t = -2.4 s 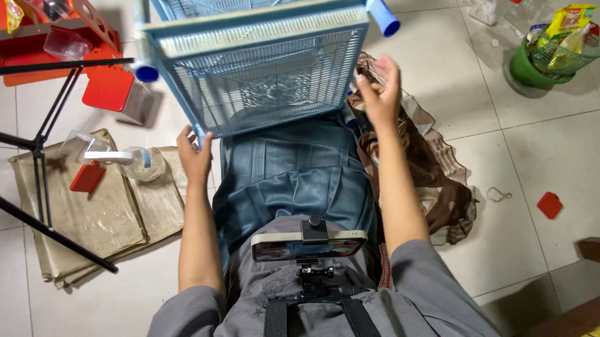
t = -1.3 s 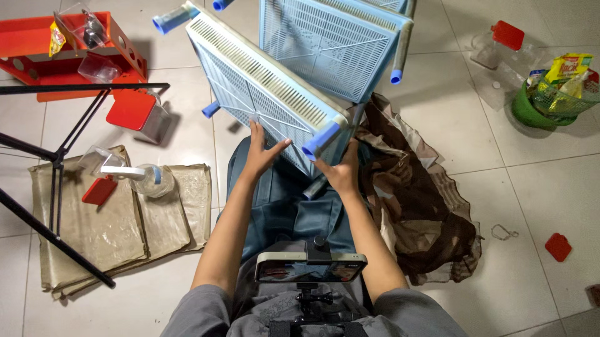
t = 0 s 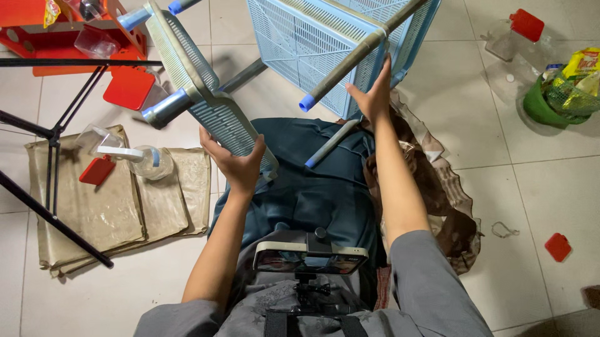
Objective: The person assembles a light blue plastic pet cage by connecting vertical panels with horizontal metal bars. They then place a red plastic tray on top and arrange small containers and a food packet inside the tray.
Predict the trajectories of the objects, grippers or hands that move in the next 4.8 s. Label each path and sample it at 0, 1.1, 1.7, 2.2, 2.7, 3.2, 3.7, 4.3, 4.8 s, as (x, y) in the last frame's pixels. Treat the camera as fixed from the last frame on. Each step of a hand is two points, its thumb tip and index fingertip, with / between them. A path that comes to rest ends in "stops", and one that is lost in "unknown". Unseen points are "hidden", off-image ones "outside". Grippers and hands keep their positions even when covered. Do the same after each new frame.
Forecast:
light blue plastic basket tray with short feet: (208, 98) (221, 76) (179, 104) (176, 102) (226, 114) (242, 120) (222, 108) (231, 97) (233, 91)
light blue basket rack with metal poles: (333, 47) (368, 86) (374, 84) (374, 84) (382, 96) (391, 112) (384, 103) (390, 93) (392, 87)
left hand: (260, 137)/(203, 121) (271, 134)/(213, 107) (219, 158)/(167, 135) (217, 144)/(164, 122) (255, 143)/(211, 110) (269, 133)/(219, 100) (250, 147)/(211, 115) (256, 148)/(217, 114) (264, 130)/(219, 97)
right hand: (349, 86)/(386, 55) (357, 120)/(352, 120) (369, 120)/(364, 121) (366, 121)/(361, 127) (357, 132)/(349, 134) (349, 137)/(343, 140) (348, 135)/(341, 135) (354, 119)/(348, 119) (357, 110)/(351, 107)

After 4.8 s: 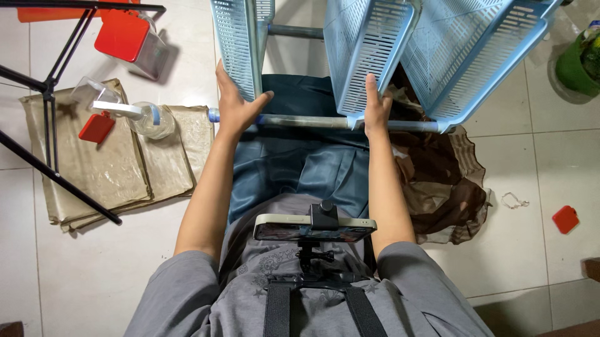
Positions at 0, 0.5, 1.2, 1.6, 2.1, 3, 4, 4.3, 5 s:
light blue plastic basket tray with short feet: (239, 47) (246, 48) (267, 46) (268, 43) (266, 23) (262, 8) (262, 17) (261, 7) (257, 12)
light blue basket rack with metal poles: (412, 54) (412, 52) (424, 44) (427, 52) (433, 33) (433, 18) (424, 23) (425, 13) (418, 15)
left hand: (271, 94)/(224, 53) (278, 101)/(231, 63) (288, 119)/(248, 81) (288, 129)/(251, 91) (253, 44)/outside (255, 15)/(258, 11) (265, 22)/(268, 19) (270, 22)/(270, 18) (286, 64)/(274, 31)
right hand: (372, 78)/(365, 75) (373, 81)/(367, 92) (386, 91)/(415, 88) (324, 5)/(335, 13) outside/(338, 22) outside/(342, 33) outside/(335, 31) outside/(334, 31) (330, 9)/(333, 34)

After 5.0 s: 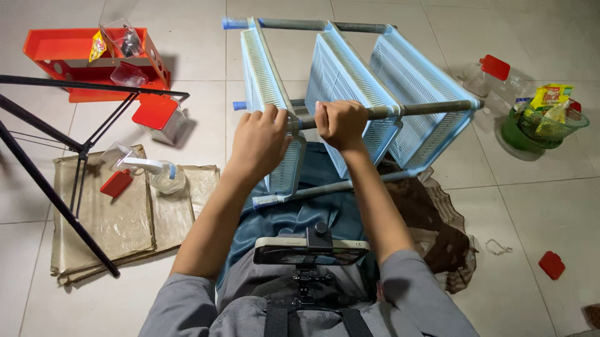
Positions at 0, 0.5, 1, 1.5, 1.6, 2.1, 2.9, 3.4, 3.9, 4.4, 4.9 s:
light blue plastic basket tray with short feet: (270, 108) (266, 132) (260, 133) (259, 130) (258, 134) (259, 113) (252, 96) (238, 95) (235, 106) stops
light blue basket rack with metal poles: (380, 103) (320, 63) (319, 63) (318, 61) (319, 61) (378, 98) (378, 92) (373, 103) (368, 112) stops
left hand: (291, 139)/(282, 118) (363, 166)/(369, 139) (344, 169)/(339, 99) (353, 150)/(354, 114) (345, 157)/(350, 122) (257, 126)/(257, 107) (309, 125)/(303, 84) (297, 114)/(280, 97) (316, 129)/(309, 115) (316, 119)/(313, 103) (315, 122)/(321, 94)
right hand: (319, 103)/(323, 118) (366, 90)/(364, 99) (370, 113)/(379, 93) (362, 86)/(356, 101) (358, 90)/(352, 105) (309, 107)/(319, 125) (392, 63)/(395, 54) (364, 93)/(374, 112) (355, 95)/(364, 115) stops

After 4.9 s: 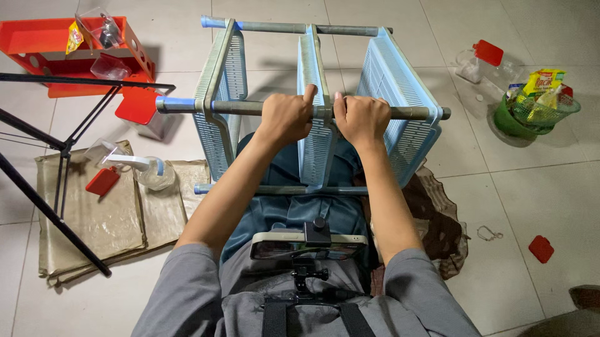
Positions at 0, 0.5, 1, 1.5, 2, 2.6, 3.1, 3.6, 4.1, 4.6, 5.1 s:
light blue plastic basket tray with short feet: (220, 103) (220, 105) (221, 101) (217, 103) (220, 105) (232, 106) (239, 102) (240, 105) (236, 104) (243, 101) (252, 106)
light blue basket rack with metal poles: (354, 108) (353, 109) (353, 110) (351, 112) (355, 114) (357, 116) (360, 115) (360, 118) (361, 110) (364, 108) (365, 114)
left hand: (302, 119)/(308, 91) (307, 120)/(312, 80) (285, 111)/(279, 113) (261, 128)/(253, 99) (243, 159)/(203, 138) (256, 159)/(213, 126) (261, 159)/(221, 126) (259, 158)/(220, 125) (266, 142)/(220, 103) (266, 134)/(226, 96) (278, 139)/(237, 105)
right hand: (338, 93)/(349, 114) (337, 92)/(347, 110) (339, 91)/(349, 112) (342, 93)/(349, 105) (281, 104)/(285, 82) (275, 108)/(280, 109) (278, 119)/(287, 116) (271, 123)/(274, 100) (364, 87)/(376, 107) (374, 84)/(382, 106) (321, 80)/(327, 84)

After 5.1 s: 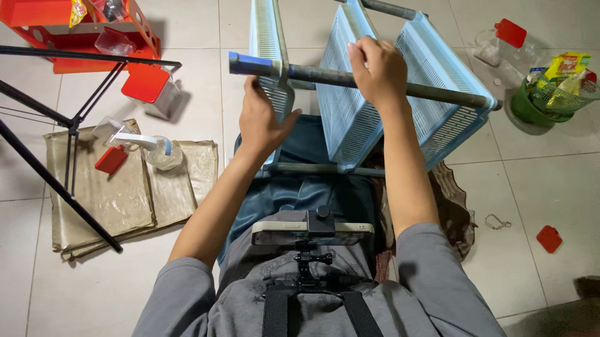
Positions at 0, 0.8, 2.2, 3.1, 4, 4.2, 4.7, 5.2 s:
light blue plastic basket tray with short feet: (272, 75) (263, 90) (255, 103) (241, 64) (237, 57) (234, 67) (234, 72) (239, 68)
light blue basket rack with metal poles: (394, 89) (389, 90) (385, 93) (405, 55) (393, 48) (384, 62) (382, 60) (383, 56)
left hand: (297, 112)/(256, 73) (242, 59)/(236, 66) (243, 168)/(240, 155) (230, 106)/(210, 101) (210, 28)/(207, 20) (206, 27)/(206, 16) (208, 28)/(210, 16) (218, 23)/(216, 11)
right hand: (350, 48)/(355, 54) (300, 85)/(333, 89) (288, 173)/(295, 164) (320, 105)/(324, 95) (299, 3)/(317, 15) (300, 0)/(310, 13) (291, 20)/(302, 20) outside/(303, 3)

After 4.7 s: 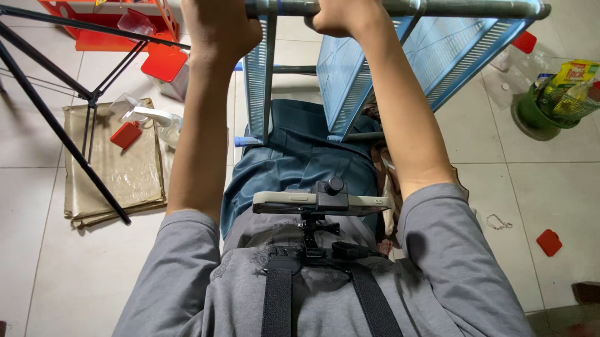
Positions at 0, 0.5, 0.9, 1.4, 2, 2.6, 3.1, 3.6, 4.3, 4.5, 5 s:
light blue plastic basket tray with short feet: (259, 64) (264, 60) (276, 63) (267, 60) (264, 51) (271, 67) (265, 77) (331, 73) (391, 82) (404, 87) (392, 84)
light blue basket rack with metal poles: (408, 58) (414, 53) (417, 59) (409, 63) (408, 50) (383, 36) (370, 58) (307, 54) (271, 55) (270, 57) (240, 67)
left hand: (236, 17)/(240, 5) (247, 12)/outside (266, 11)/(263, 2) (236, 22)/(233, 14) (242, 14)/outside outside (230, 40)/(191, 11) (254, 53)/(261, 69) (351, 146)/(346, 97) (359, 160)/(368, 113) (296, 90)/(268, 51)
right hand: (317, 14)/(328, 14) outside outside/(346, 0) outside outside/(458, 8) (363, 20)/outside (273, 103)/(313, 48) (372, 103)/(408, 48) (343, 101)/(412, 56) (377, 93)/(435, 53) (386, 85)/(422, 45)

